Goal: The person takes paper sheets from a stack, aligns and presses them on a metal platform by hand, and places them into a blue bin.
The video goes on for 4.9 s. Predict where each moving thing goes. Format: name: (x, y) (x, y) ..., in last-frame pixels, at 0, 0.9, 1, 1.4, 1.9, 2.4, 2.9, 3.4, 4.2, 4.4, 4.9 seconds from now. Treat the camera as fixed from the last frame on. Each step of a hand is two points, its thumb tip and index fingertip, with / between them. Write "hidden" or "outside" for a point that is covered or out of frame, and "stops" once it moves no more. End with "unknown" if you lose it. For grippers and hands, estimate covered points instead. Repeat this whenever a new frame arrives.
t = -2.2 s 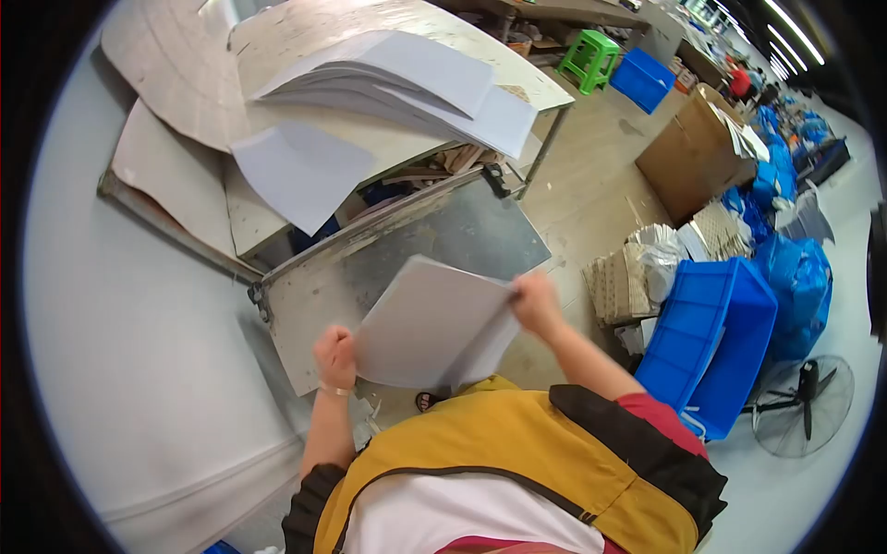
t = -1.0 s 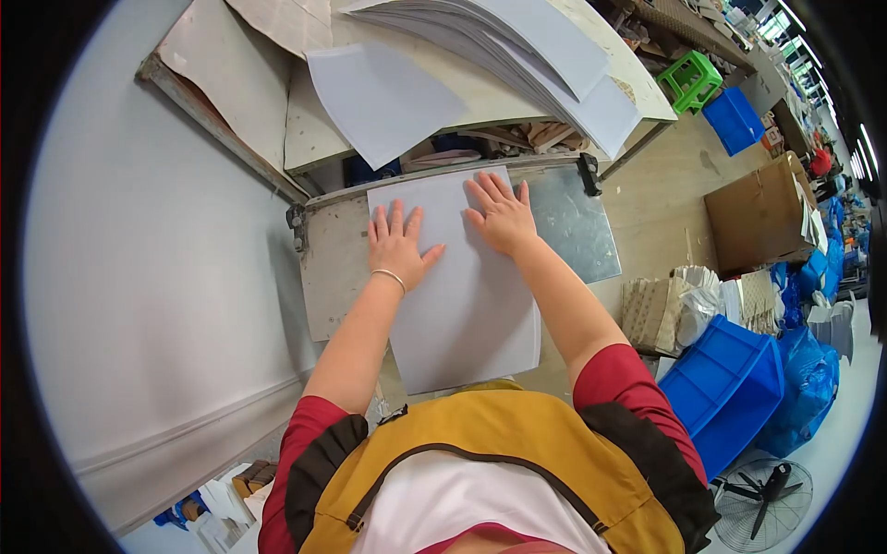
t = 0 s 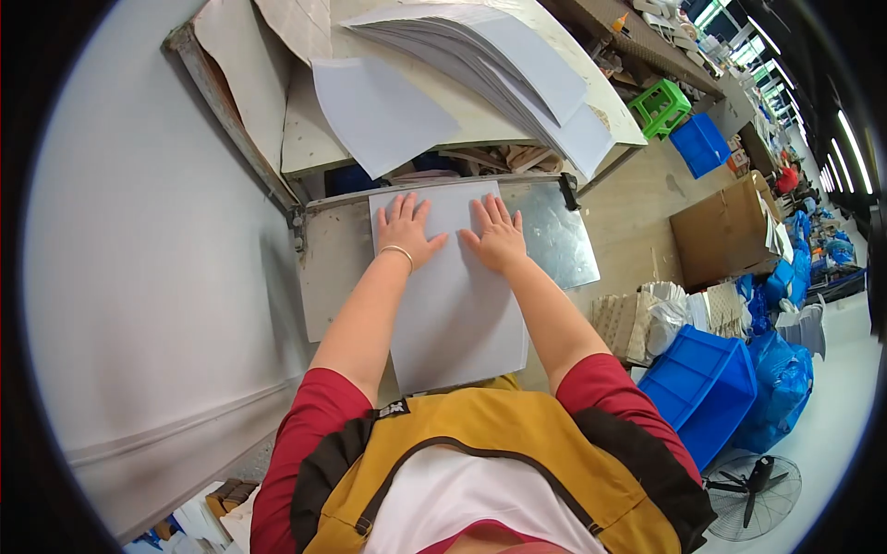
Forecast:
white paper sheet: (449, 287) (449, 290) (449, 293) (450, 316) (448, 312) (443, 322) (716, 428) (708, 425) hidden hidden hidden
white paper sheet: (380, 112) (380, 112) (380, 112) (380, 112) (380, 112) (380, 112) (380, 112) (380, 112) (380, 112) (379, 105) (410, 53)
left hand: (441, 236)/(423, 201) (408, 241)/(392, 211) (408, 243)/(392, 212) (410, 266)/(391, 227) (409, 269)/(390, 229) (382, 248)/(362, 223) (390, 272)/(364, 254) (400, 316)/(383, 286) (385, 181)/(372, 160) (394, 164)/(389, 143) (368, 95)/(380, 79)

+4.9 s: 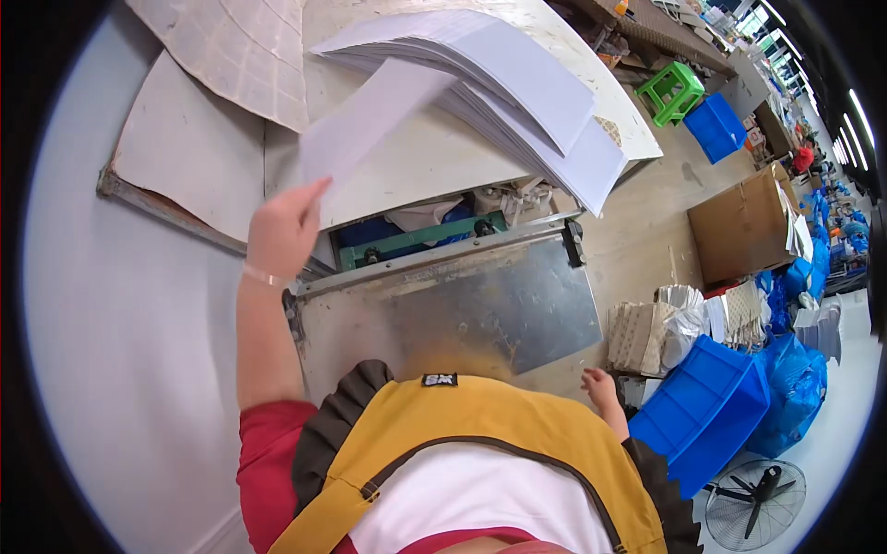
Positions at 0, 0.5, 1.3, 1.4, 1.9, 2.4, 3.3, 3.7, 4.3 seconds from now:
white paper sheet: (367, 122) (478, 295) (487, 290) (507, 306) (684, 288) (549, 327) (473, 352) (451, 354) (459, 351)
white paper sheet: hidden (461, 379) (445, 350) (450, 353) (383, 234) (350, 169) stops
left hand: (322, 209)/(332, 183) (455, 385)/(440, 386) (403, 290)/(376, 287) (406, 276)/(389, 275) (302, 194)/(298, 206) (363, 179)/(346, 162) (435, 328)/(414, 299) (412, 320)/(393, 290) (427, 316)/(404, 284)
right hand: (583, 377)/(582, 373) (564, 338)/(563, 317) (548, 357)/(538, 353) (562, 369)/(551, 366) (728, 377)/(723, 376) (581, 407)/(569, 390) unknown

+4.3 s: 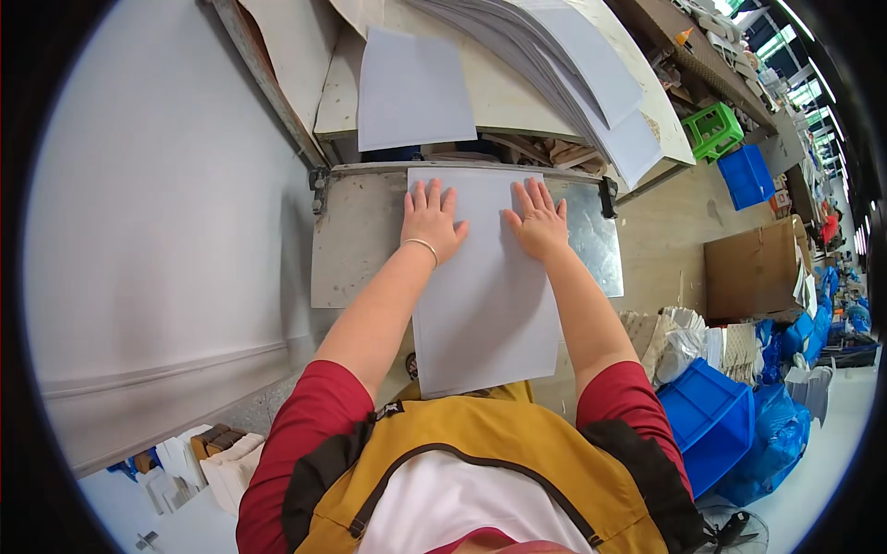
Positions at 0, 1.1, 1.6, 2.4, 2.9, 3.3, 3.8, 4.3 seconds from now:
white paper sheet: (481, 277) (478, 299) (466, 297) (545, 268) (477, 278) stops
left hand: (462, 224)/(448, 188) (457, 239)/(443, 205) (442, 250)/(412, 204) (355, 221)/(362, 215) (434, 273)/(428, 229) (465, 236)/(455, 195) (466, 228)/(448, 188) (468, 229)/(440, 187)
right hand: (506, 212)/(519, 184) (502, 227)/(518, 200) (488, 235)/(507, 204) (608, 221)/(602, 223) (484, 218)/(494, 184) (498, 221)/(516, 190) unknown

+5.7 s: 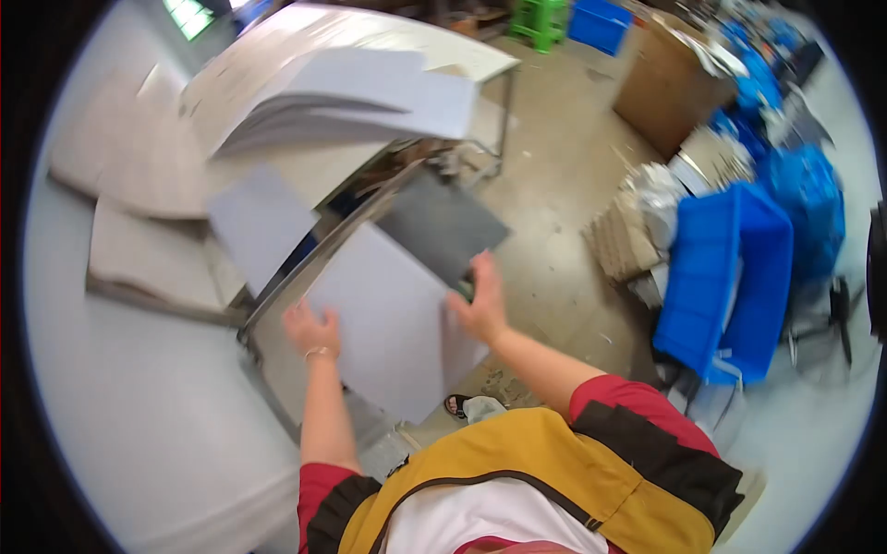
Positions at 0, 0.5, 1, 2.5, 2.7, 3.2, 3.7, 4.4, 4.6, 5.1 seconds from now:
white paper sheet: (391, 319) (649, 264) (747, 311) hidden hidden hidden hidden hidden hidden hidden
white paper sheet: (261, 224) (261, 224) (261, 224) (248, 211) (382, 296) (414, 304) (395, 312) (399, 308) (396, 302) (390, 307)
left hand: (325, 311)/(299, 301) (388, 366)/(366, 363) (507, 339)/(490, 329) (269, 263)/(266, 271) (450, 356)/(443, 354) (377, 292)/(345, 277) (350, 287)/(319, 274) (310, 278)/(295, 277) (306, 270)/(305, 271) (302, 288)/(297, 295)
right hand: (445, 300)/(469, 260) (681, 308)/(679, 299) (766, 337)/(778, 333) (551, 223)/(551, 222) (460, 190)/(453, 180) (395, 261)/(382, 230) (368, 269)/(356, 237) unknown

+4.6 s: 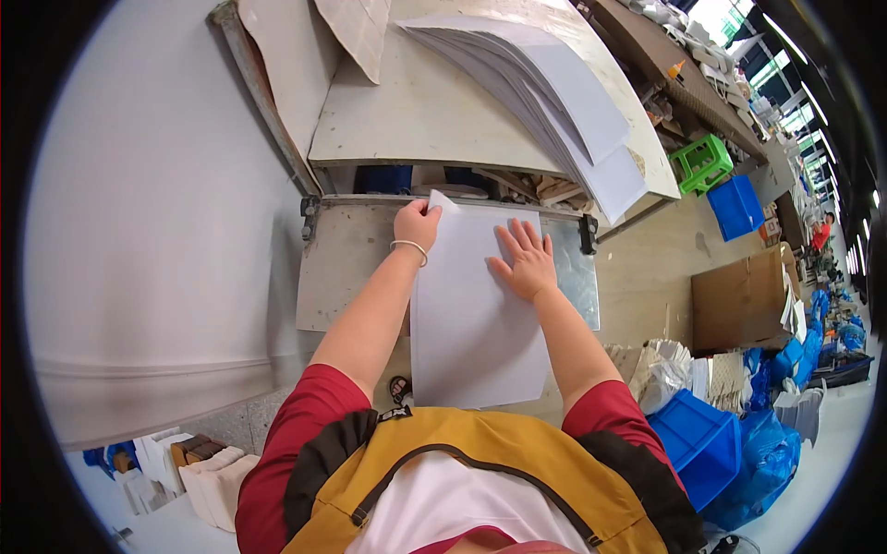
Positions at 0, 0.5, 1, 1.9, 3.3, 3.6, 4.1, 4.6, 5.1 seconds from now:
white paper sheet: (480, 302) (479, 299) (477, 302) (484, 312) (470, 336) (465, 328) (505, 297) (456, 321) (453, 307)
left hand: (435, 210)/(430, 208) (419, 221)/(408, 220) (461, 242)/(457, 213) (447, 270)/(430, 228) (433, 286)/(403, 240) (428, 283)/(384, 244) (373, 262)/(372, 246) (428, 297)/(417, 262) (442, 265)/(428, 226)

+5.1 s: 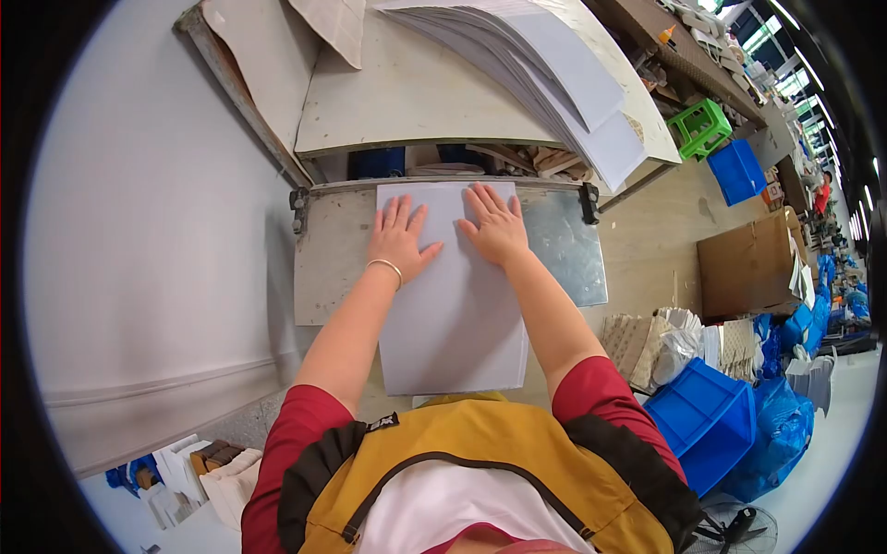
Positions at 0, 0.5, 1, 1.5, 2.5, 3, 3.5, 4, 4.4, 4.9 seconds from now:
white paper sheet: (450, 287) (451, 287) (453, 287) (451, 288) (450, 291) (450, 308) (457, 305) (462, 305) (466, 318) (685, 472)
left hand: (438, 244)/(420, 206) (450, 233)/(432, 196) (449, 232)/(429, 194) (421, 237)/(390, 198) (418, 241)/(389, 205) (410, 258)/(385, 221) unknown
right hand: (462, 222)/(471, 190) (462, 222)/(474, 190) (471, 217)/(489, 190) unknown

